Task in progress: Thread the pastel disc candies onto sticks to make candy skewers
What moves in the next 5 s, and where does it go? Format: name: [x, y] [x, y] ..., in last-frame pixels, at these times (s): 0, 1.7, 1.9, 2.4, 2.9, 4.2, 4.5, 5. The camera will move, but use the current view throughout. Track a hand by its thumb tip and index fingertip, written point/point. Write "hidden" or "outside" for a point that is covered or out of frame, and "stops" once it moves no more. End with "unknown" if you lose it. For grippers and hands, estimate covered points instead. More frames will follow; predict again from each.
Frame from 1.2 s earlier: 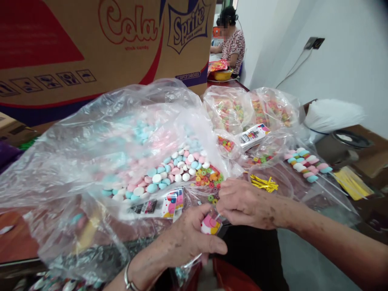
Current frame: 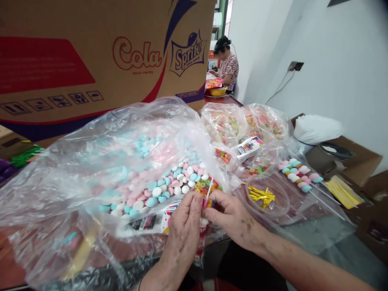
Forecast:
candy skewer in printed wrapper: [202, 220] [217, 234] [224, 224] [181, 215] [181, 214] [180, 220] [182, 233] [178, 230]
gold twist tie: hidden hidden hidden hidden hidden [244, 173] [200, 205] [188, 200]
left hand: [202, 197]/[205, 208] [229, 238]/[224, 238] [228, 231]/[231, 237] [191, 191]/[187, 203] [190, 192]/[187, 203] [190, 198]/[185, 208] [191, 205]/[190, 218] [186, 200]/[184, 205]
right hand: [203, 214]/[202, 210] [227, 240]/[233, 241] [228, 225]/[234, 229] [264, 189]/[256, 187] [260, 186]/[252, 184] [250, 174]/[250, 183] [196, 204]/[195, 209] [193, 205]/[192, 215]

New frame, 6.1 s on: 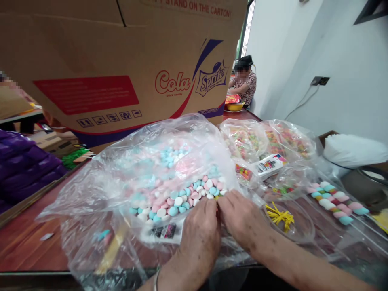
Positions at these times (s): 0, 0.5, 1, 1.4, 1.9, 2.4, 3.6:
candy skewer in printed wrapper: [196, 245] [188, 241] [199, 208] [186, 204] hidden hidden hidden
clear printed candy wrapper: hidden hidden hidden hidden hidden [178, 231] [192, 229]
gold twist tie: [217, 199] [211, 198] [190, 235] [188, 239] hidden hidden hidden
left hand: [214, 213]/[222, 213] [216, 232]/[216, 189] [185, 189]/[204, 205] [193, 207]/[197, 204] unknown
right hand: [224, 205]/[221, 213] [217, 203]/[212, 213] [207, 221]/[201, 232] [196, 232]/[189, 242] [214, 267]/[201, 258] [229, 266]/[217, 255] [223, 251]/[218, 234]

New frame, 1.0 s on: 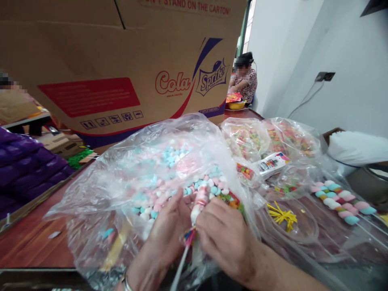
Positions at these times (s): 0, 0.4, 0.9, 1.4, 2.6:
candy skewer in printed wrapper: [199, 207] [186, 202] hidden hidden hidden
clear printed candy wrapper: hidden hidden hidden [179, 229] [193, 228]
left hand: [185, 188]/[204, 203] [192, 206]/[197, 203] unknown
right hand: [206, 219]/[201, 230] [196, 231]/[189, 240] [214, 264]/[202, 256] [229, 263]/[217, 253] [223, 248]/[218, 232]

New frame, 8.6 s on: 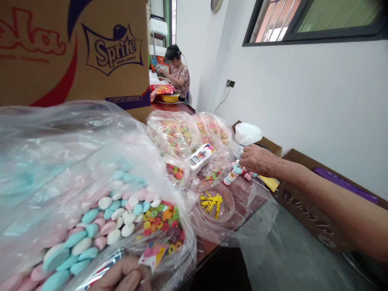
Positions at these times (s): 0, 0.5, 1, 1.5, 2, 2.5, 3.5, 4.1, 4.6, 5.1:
pastel candy skewer: [233, 174] [234, 175] [227, 192] [184, 228] [168, 236] [175, 224] [188, 218] [178, 247] [169, 255] [163, 286]
clear printed candy wrapper: hidden hidden [139, 249] [144, 242] [140, 237] [124, 246] [127, 281] [137, 281] outside outside
right hand: [240, 170]/[246, 169] [242, 169]/[248, 171] [259, 184]/[252, 188] [224, 218]/[216, 221] [209, 242]/[196, 244] [222, 227]/[213, 227] [230, 208]/[220, 207] [218, 221]/[210, 225] [210, 221]/[203, 229] [180, 261]/[187, 265]

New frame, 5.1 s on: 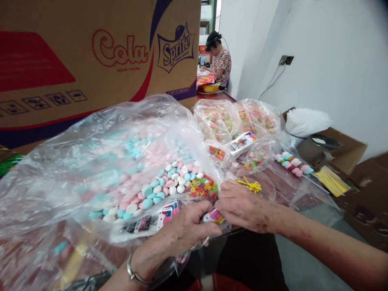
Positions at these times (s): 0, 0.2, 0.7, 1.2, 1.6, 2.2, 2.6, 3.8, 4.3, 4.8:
pastel candy skewer: [207, 222] [194, 236] [195, 213] [191, 224] [185, 246] [185, 249] [200, 228] [197, 238] [194, 238] [192, 228]
clear printed candy wrapper: [200, 230] [194, 236] [195, 213] [191, 224] [185, 246] [185, 249] [200, 228] [197, 238] [194, 238] [192, 228]
left hand: [222, 229]/[219, 228] [215, 202]/[215, 216] [200, 189]/[202, 200] [199, 199]/[197, 208] [201, 211]/[211, 224] [210, 222]/[203, 237] [213, 228]/[213, 234] [209, 214]/[209, 227] [206, 213]/[203, 226] [202, 206]/[201, 220]
right hand: [220, 211]/[225, 218] [219, 197]/[211, 188] [202, 201]/[203, 175] [199, 203]/[200, 200] [207, 208]/[203, 216] [211, 235]/[198, 219] [216, 231]/[218, 229] [251, 174]/[247, 173] [253, 181]/[242, 179] [262, 175]/[257, 177]

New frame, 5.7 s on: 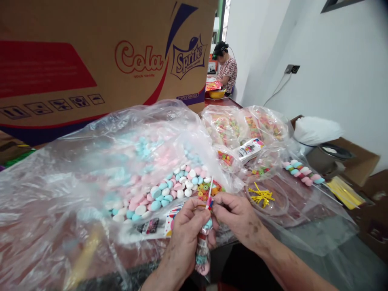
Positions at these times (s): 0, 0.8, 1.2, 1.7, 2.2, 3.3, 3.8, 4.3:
pastel candy skewer: [204, 244] [198, 251] [193, 265] [198, 231] [203, 201] [179, 238] hidden hidden
clear printed candy wrapper: [204, 244] [198, 251] [193, 265] [198, 231] [203, 201] [179, 238] hidden hidden
left hand: [211, 209]/[209, 211] [217, 222]/[216, 221] [220, 256]/[228, 253] [218, 221]/[221, 219] [184, 195]/[205, 207] unknown
right hand: [215, 208]/[216, 221] [218, 226]/[217, 227] [221, 258]/[218, 260] [222, 217]/[211, 213] [210, 199]/[206, 209] [181, 254]/[173, 262] [186, 246]/[179, 256] [211, 224]/[207, 229]

